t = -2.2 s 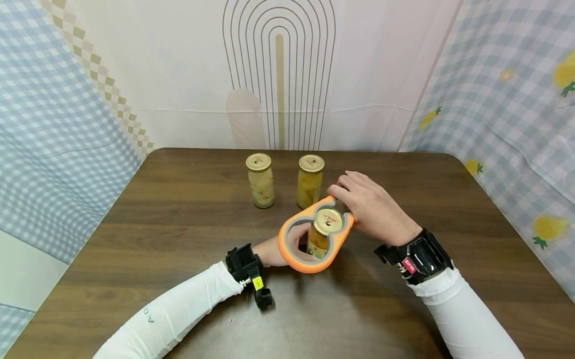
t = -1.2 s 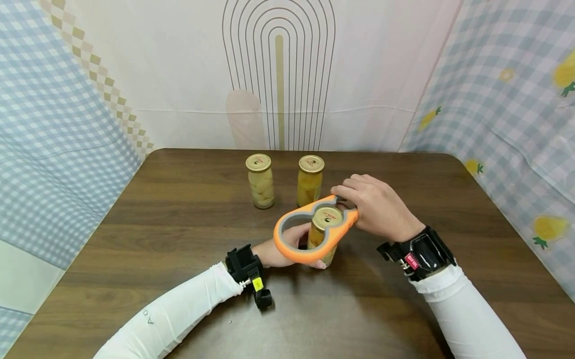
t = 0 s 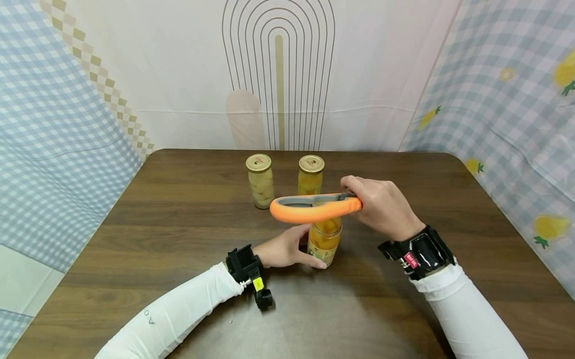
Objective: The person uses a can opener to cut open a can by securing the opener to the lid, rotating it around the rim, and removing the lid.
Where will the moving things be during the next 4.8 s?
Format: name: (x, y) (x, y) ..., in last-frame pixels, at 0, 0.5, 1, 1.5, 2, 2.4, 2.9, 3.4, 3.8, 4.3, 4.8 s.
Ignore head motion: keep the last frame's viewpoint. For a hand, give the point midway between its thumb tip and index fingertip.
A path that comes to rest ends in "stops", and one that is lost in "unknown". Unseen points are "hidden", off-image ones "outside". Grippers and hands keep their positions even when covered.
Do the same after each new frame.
orange and gray jar opener: (325, 206) (326, 199) (326, 190) (327, 186) (331, 182) (332, 181) (334, 184) (334, 187) stops
glass jar of orange fruit: (324, 240) (324, 240) (325, 240) (324, 240) (324, 240) (325, 240) (326, 240) (328, 238) (331, 237) (335, 234) (340, 227)
gold jar lid with white underside: (329, 203) (330, 200) (332, 196) (336, 191) (341, 185) (343, 181) (343, 181) (344, 184) stops
left hand: (332, 245) (329, 248) (329, 247) (329, 247) (329, 248) (329, 248) (331, 247) (334, 246) (337, 242) (342, 238) (351, 228)
right hand: (349, 193) (348, 194) (346, 192) (347, 192) (351, 188) (356, 184) (361, 178) (363, 184) stops

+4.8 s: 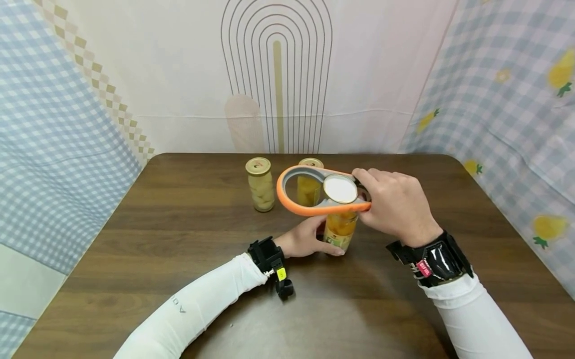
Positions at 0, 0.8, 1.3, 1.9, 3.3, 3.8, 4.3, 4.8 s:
orange and gray jar opener: (331, 191) (336, 188) (336, 188) (333, 191) (331, 193) (331, 195) (328, 198) (324, 204)
glass jar of orange fruit: (340, 228) (347, 220) (350, 215) (354, 209) hidden hidden (366, 187) (366, 187)
gold jar lid with white underside: (341, 188) (346, 184) (344, 186) (343, 188) (340, 190) (339, 192) (337, 195) (332, 201)
left hand: (350, 230) (358, 222) (362, 216) (369, 213) unknown

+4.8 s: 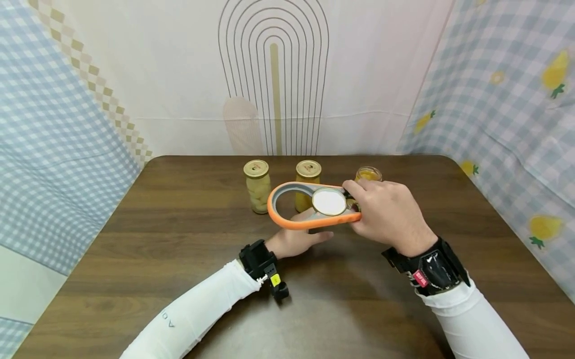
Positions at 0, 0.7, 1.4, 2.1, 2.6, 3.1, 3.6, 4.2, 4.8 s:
orange and gray jar opener: (321, 205) (315, 218) (313, 232) (315, 245) (311, 251) (317, 250) (324, 247) (339, 251) (348, 252)
gold jar lid with white underside: (329, 202) (321, 214) (319, 228) (321, 238) (317, 243) (321, 242) (330, 240) (344, 245) (353, 246)
left hand: (339, 218) (306, 221) (298, 220) (296, 220) stops
right hand: (355, 198) (348, 207) (344, 221) (341, 227) (335, 225) (341, 228) (348, 231) (361, 238) (370, 241)

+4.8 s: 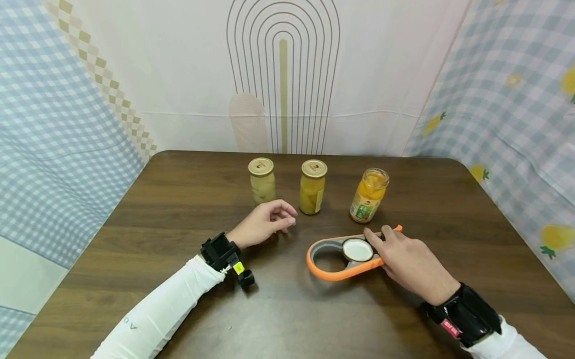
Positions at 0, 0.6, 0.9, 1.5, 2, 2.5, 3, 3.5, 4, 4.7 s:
orange and gray jar opener: (352, 255) (356, 256) (356, 256) (357, 257) (357, 260) (357, 258) (359, 251) (352, 258) (346, 256) (340, 244)
gold jar lid with white underside: (358, 249) (361, 252) (361, 252) (362, 253) (361, 259) (370, 270) stops
right hand: (375, 245) (378, 248) (379, 249) (383, 251) (381, 251) (384, 251) (385, 243) (371, 233) (372, 237) (366, 234)

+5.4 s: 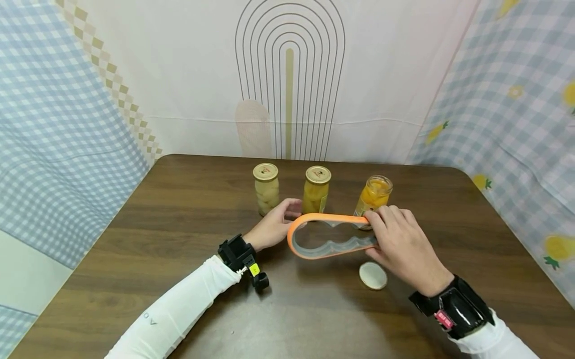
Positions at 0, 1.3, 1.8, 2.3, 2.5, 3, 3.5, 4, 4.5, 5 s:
orange and gray jar opener: (341, 234) (329, 217) (328, 218) (329, 217) (331, 220) (331, 229) (331, 238) stops
gold-lidded jar of yellow fruit: (316, 192) (316, 192) (316, 193) (315, 195) (314, 196) (314, 199) (313, 202) (312, 204) stops
left hand: (306, 211) (317, 195) unknown
right hand: (369, 229) (358, 224) (358, 222) (360, 214) (363, 213) (361, 211) (362, 217) (361, 223) (362, 218) (364, 218)

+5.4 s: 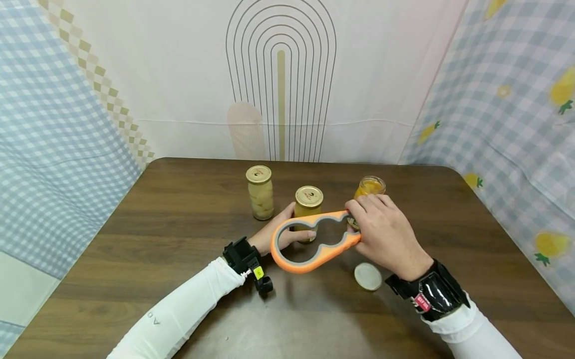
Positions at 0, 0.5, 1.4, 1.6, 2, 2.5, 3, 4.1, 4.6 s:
gold-lidded jar of yellow fruit: (307, 213) (307, 221) (308, 228) (308, 233) (310, 239) (312, 250) (314, 253) stops
left hand: (314, 222) (316, 228) (320, 237) (319, 242) (322, 246) (334, 254) (330, 261) stops

